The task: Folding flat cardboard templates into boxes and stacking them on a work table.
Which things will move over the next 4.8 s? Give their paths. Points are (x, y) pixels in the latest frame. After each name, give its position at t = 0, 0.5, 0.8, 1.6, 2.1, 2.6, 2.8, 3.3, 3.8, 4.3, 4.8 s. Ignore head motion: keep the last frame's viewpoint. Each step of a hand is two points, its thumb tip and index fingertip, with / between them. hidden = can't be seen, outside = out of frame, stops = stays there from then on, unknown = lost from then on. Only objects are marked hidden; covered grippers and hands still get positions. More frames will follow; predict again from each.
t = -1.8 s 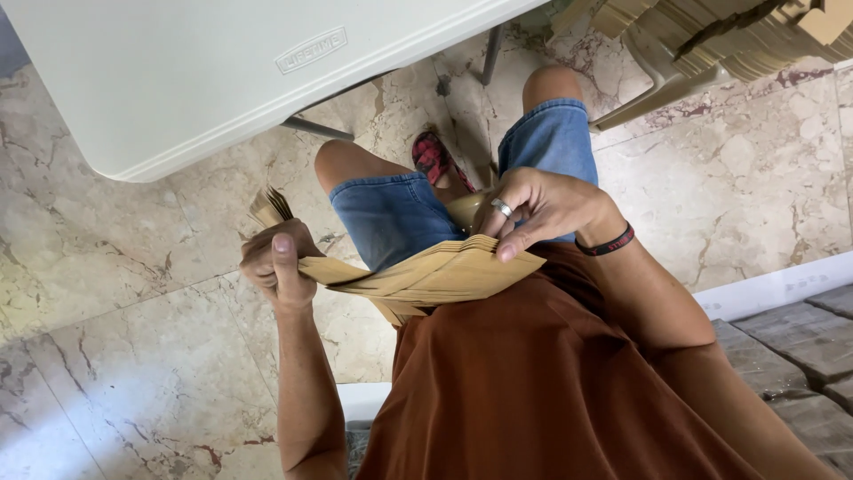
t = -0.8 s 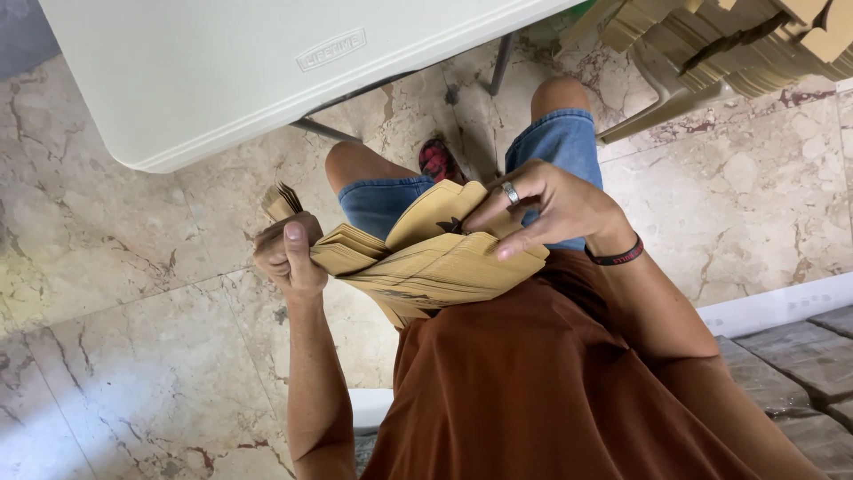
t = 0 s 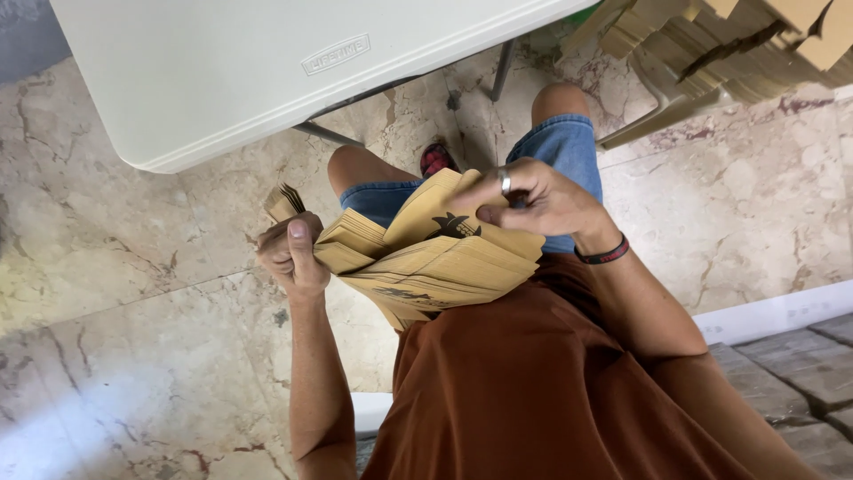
bundle of printed brown cardboard box templates: (416, 256) (406, 260) (407, 261) (409, 231) (415, 229) (414, 236) (412, 238) (412, 237) (412, 237) (411, 243) (413, 243)
left hand: (296, 223)/(317, 261) (286, 234)/(314, 268) (284, 239)/(312, 272) (285, 160)/(304, 222) (287, 174)/(310, 232) (283, 186)/(311, 235) (281, 192)/(312, 234) (283, 194)/(314, 232) (287, 194)/(316, 231) (286, 201)/(317, 239) (289, 203)/(318, 242)
right hand: (474, 221)/(446, 203) (484, 257)/(456, 230) (482, 257)/(456, 232) (487, 173)/(477, 165) (497, 191)/(466, 184) (475, 250)/(461, 215) (482, 247)/(460, 215) (489, 238)/(463, 207) (487, 250)/(452, 207) (489, 259)/(461, 214) (489, 256)/(464, 220)

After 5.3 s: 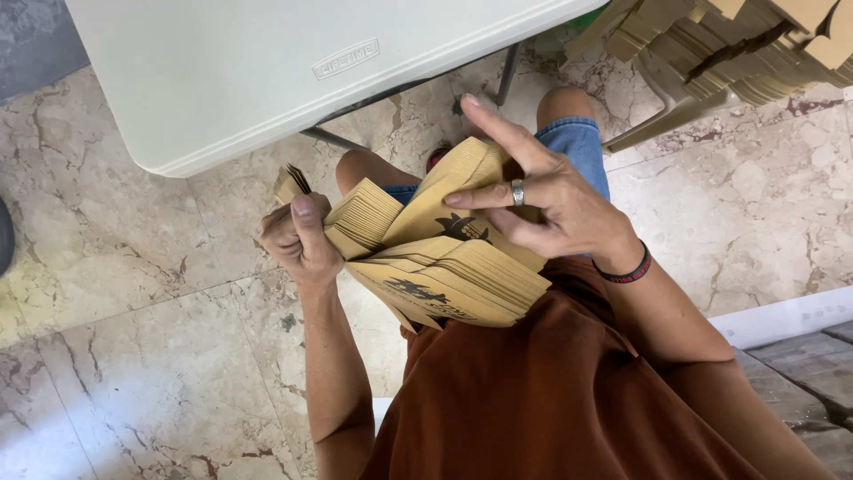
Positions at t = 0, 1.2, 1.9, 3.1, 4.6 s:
right hand: (494, 214)/(453, 205) (472, 212)/(451, 210) (485, 286)/(441, 216) (469, 293)/(429, 221) (451, 229)/(428, 210)

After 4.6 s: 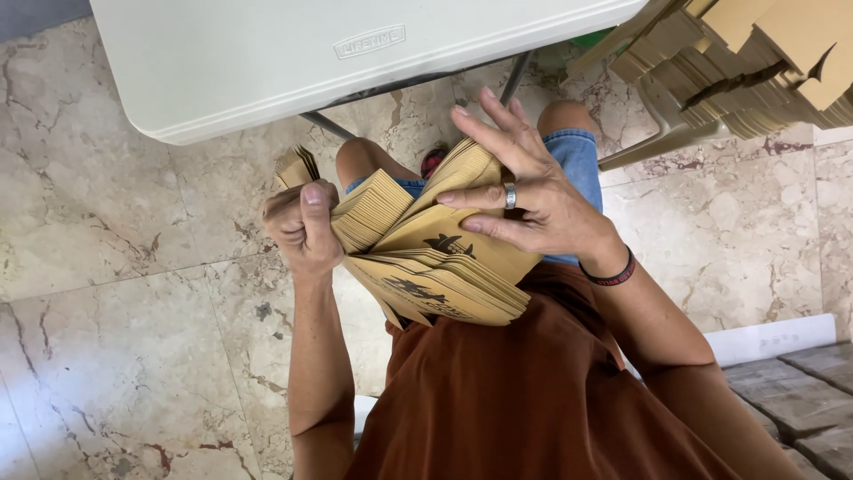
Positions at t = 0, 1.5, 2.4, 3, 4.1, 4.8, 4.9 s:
right hand: (461, 221)/(441, 200) (468, 294)/(430, 226) (454, 251)/(432, 226) (469, 319)/(418, 233) (465, 320)/(423, 247) (461, 309)/(424, 248) (460, 307)/(424, 249)

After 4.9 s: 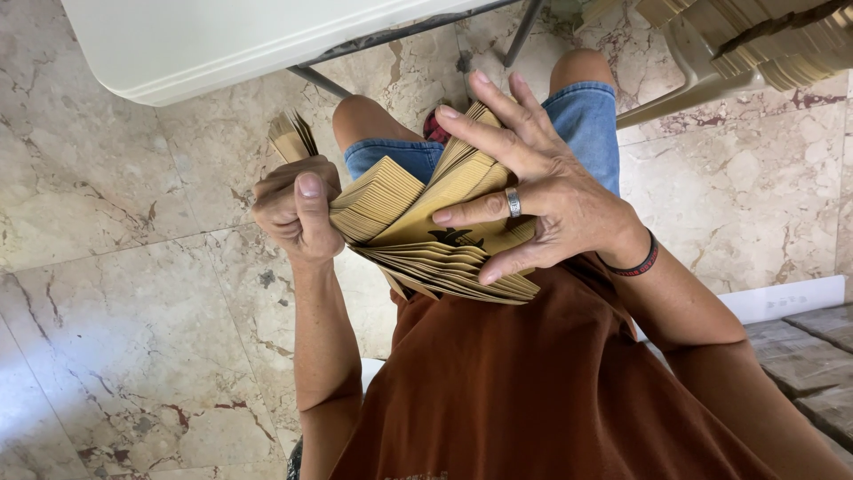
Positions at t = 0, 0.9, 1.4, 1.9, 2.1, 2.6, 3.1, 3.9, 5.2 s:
bundle of printed brown cardboard box templates: (413, 228) (413, 225) (412, 224) (414, 224) (414, 223) (414, 223) (415, 223) (416, 206) (451, 182)
left hand: (310, 174)/(314, 224) (314, 167)/(318, 218) (317, 170)/(317, 219) (318, 167)/(316, 217) (318, 164)/(322, 216) (319, 162)/(323, 215) (322, 164)/(322, 214) (356, 144)/(355, 186) (424, 110)/(409, 126)
right hand: (474, 284)/(434, 221) (460, 305)/(421, 214) (469, 298)/(426, 217) (459, 244)/(431, 207) (458, 218)/(429, 221) (467, 301)/(428, 224) (473, 293)/(433, 224) (484, 211)/(474, 190) outside

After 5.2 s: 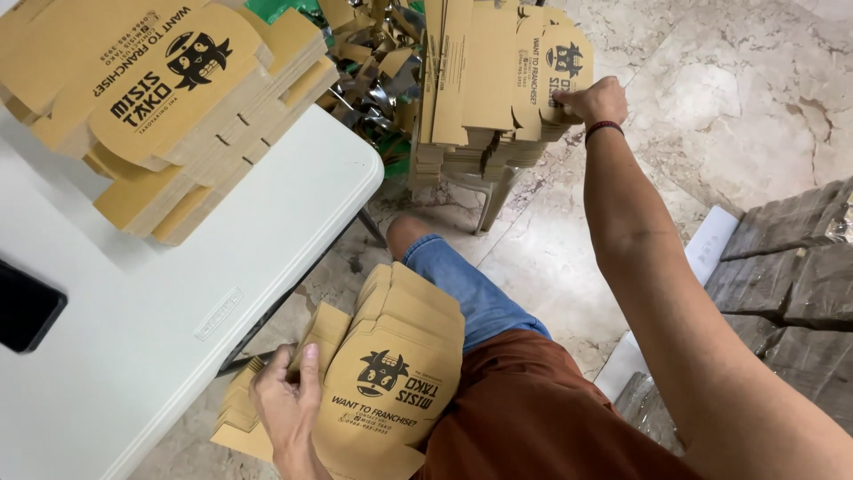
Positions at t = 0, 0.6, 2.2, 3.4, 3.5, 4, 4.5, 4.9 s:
bundle of printed brown cardboard box templates: (367, 380) (362, 369) (354, 383) (358, 392) (354, 401) (349, 427) (136, 346) (105, 184)
left hand: (312, 350)/(311, 365) (308, 346)/(299, 380) (315, 305)/(315, 321) (312, 387)/(302, 332) (306, 402)/(298, 350) (306, 440)/(285, 395) (67, 479)/outside (114, 281)/(85, 265)
right hand: (550, 95)/(589, 100) (544, 127)/(544, 103) (385, 239)/(393, 247) (448, 327)/(443, 301) (453, 295)/(443, 268) (432, 347)/(439, 365) (273, 310)/(201, 262) (179, 110)/(170, 68)

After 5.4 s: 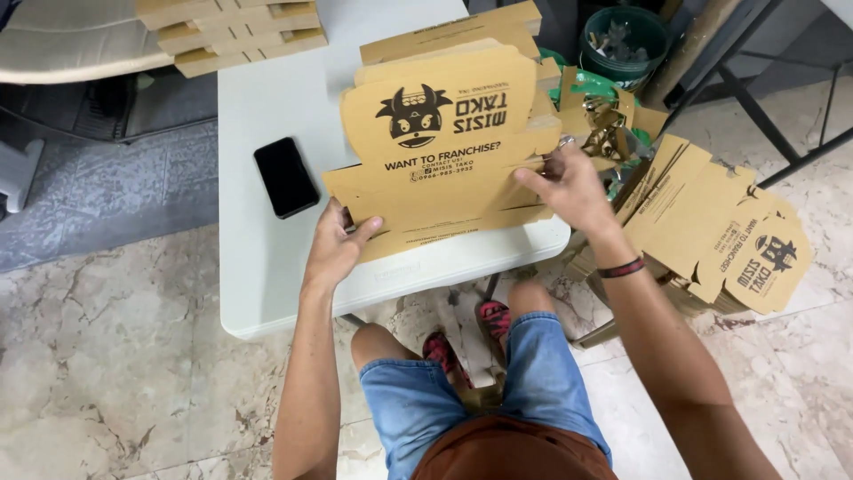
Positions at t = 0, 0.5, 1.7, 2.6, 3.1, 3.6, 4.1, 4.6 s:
bundle of printed brown cardboard box templates: (444, 157) (455, 164) (452, 164) (449, 165) (450, 147) (464, 55) (470, 86) (472, 96)
left hand: (382, 219)/(367, 191) (393, 240)/(367, 225) (348, 206)/(346, 207) (381, 232)/(354, 206) (388, 230)/(378, 223) (397, 82)/(396, 59) (412, 116)/(394, 118) outside/(454, 15)
right hand: (523, 172)/(538, 136) (519, 179)/(527, 152) (525, 174)/(531, 162) (528, 188)/(531, 165) (542, 180)/(543, 168) (550, 39)/(568, 44) (545, 67)/(556, 72) (473, 187)/(488, 194)

